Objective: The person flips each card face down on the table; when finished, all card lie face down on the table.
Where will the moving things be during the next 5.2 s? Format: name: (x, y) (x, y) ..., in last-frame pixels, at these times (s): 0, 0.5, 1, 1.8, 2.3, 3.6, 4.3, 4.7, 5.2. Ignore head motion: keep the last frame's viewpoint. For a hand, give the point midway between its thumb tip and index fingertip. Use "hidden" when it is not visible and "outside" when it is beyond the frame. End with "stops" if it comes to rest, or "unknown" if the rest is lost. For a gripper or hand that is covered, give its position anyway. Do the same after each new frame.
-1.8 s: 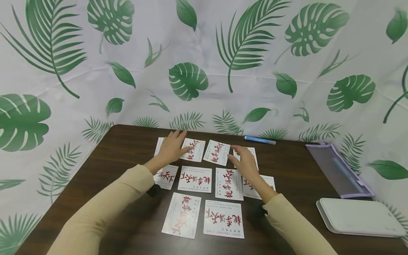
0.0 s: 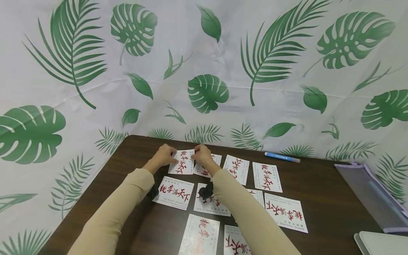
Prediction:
white card with red calligraphy: (182, 162) (182, 160) (187, 157) (185, 144) (182, 151) (177, 161) stops
white card with red calligraphy: (206, 166) (206, 166) (206, 166) (206, 166) (206, 166) (206, 166) (209, 162) (209, 161) (211, 159)
left hand: (179, 157) (178, 153) (177, 145) (183, 134) (175, 151) (179, 154) (202, 159) (203, 156) (203, 146)
right hand: (195, 153) (196, 152) (199, 149) (195, 147) (195, 154) (207, 153) (220, 154) (222, 151) (224, 149)

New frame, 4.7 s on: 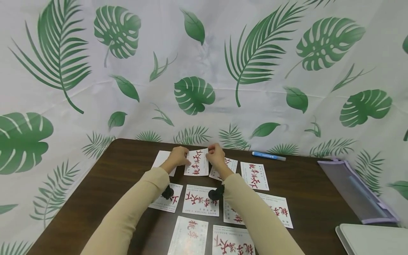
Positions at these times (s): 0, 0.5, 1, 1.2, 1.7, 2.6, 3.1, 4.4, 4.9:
white card with red calligraphy: (197, 162) (198, 160) (198, 146) (198, 149) (196, 152) (193, 166) stops
left hand: (191, 158) (191, 148) (192, 139) (197, 135) (188, 151) (184, 168) (194, 160) (220, 162) (220, 156)
right hand: (210, 152) (212, 150) (197, 153) (202, 150) (209, 154) (206, 168) (219, 159) (238, 162) (239, 156)

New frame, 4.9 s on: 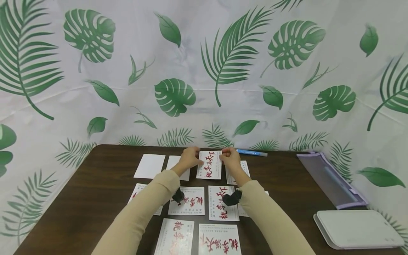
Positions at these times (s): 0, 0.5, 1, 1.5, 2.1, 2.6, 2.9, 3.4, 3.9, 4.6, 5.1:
white card with red calligraphy: (209, 165) (206, 156) (207, 151) (209, 154) (207, 167) (208, 169) stops
white card with red calligraphy: (239, 173) (239, 173) (239, 173) (239, 173) (239, 173) (239, 173) (239, 173) (238, 172) (239, 172) (238, 169) (231, 159)
left hand: (204, 156) (200, 145) (206, 139) (200, 155) (198, 169) (198, 169) (210, 162) (228, 169) (230, 171) (230, 156) (224, 147)
right hand: (223, 155) (214, 153) (213, 152) (221, 155) (219, 167) (220, 168) (237, 160) (248, 163) (249, 163) (250, 157) (235, 158)

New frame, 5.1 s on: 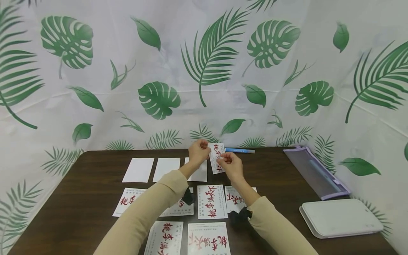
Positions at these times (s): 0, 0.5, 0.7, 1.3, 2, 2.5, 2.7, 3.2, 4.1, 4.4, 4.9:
white card with red calligraphy: (217, 158) (216, 154) (216, 150) (221, 156) (224, 168) stops
left hand: (211, 147) (215, 142) (214, 142) (212, 158) (215, 170) (214, 170) (212, 161) (171, 170) (129, 190) (127, 191) (125, 184)
right hand: (222, 157) (220, 155) (227, 152) (234, 157) (236, 168) (236, 167) (232, 158) (187, 170) (153, 192) (153, 191) (153, 183)

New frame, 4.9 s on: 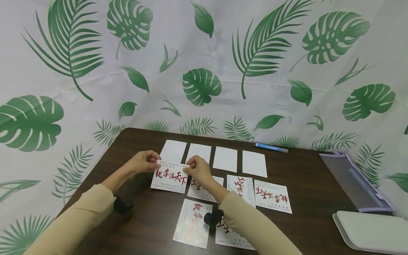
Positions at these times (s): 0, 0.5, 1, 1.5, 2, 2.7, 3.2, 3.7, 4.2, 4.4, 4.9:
white card with red calligraphy: (170, 176) (184, 159) (185, 154) (178, 163) (168, 174) (165, 177) stops
white card with red calligraphy: (205, 188) (205, 188) (205, 188) (205, 188) (205, 188) (205, 188) (205, 188) (205, 188) (206, 188) (206, 188) (207, 180)
left hand: (163, 164) (174, 153) (181, 146) (166, 161) (158, 168) (155, 172) (161, 169) (195, 177) (197, 180) (198, 179) (197, 166)
right hand: (188, 167) (186, 161) (193, 155) (194, 162) (185, 174) (183, 179) (191, 172) (218, 179) (221, 181) (222, 180) (223, 169)

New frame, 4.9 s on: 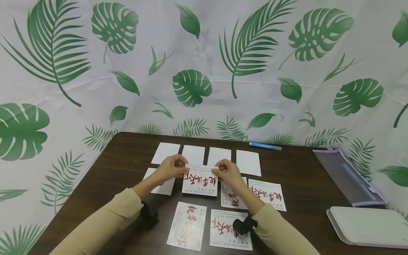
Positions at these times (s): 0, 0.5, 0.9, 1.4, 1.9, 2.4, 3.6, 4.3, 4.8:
white card with red calligraphy: (200, 181) (201, 167) (200, 156) (195, 163) (195, 175) (193, 183) stops
left hand: (189, 168) (192, 158) (196, 154) (182, 160) (183, 172) (182, 181) (220, 181) (226, 184) (226, 179)
right hand: (216, 169) (204, 166) (200, 167) (212, 166) (213, 174) (211, 182) (243, 180) (246, 179) (248, 174)

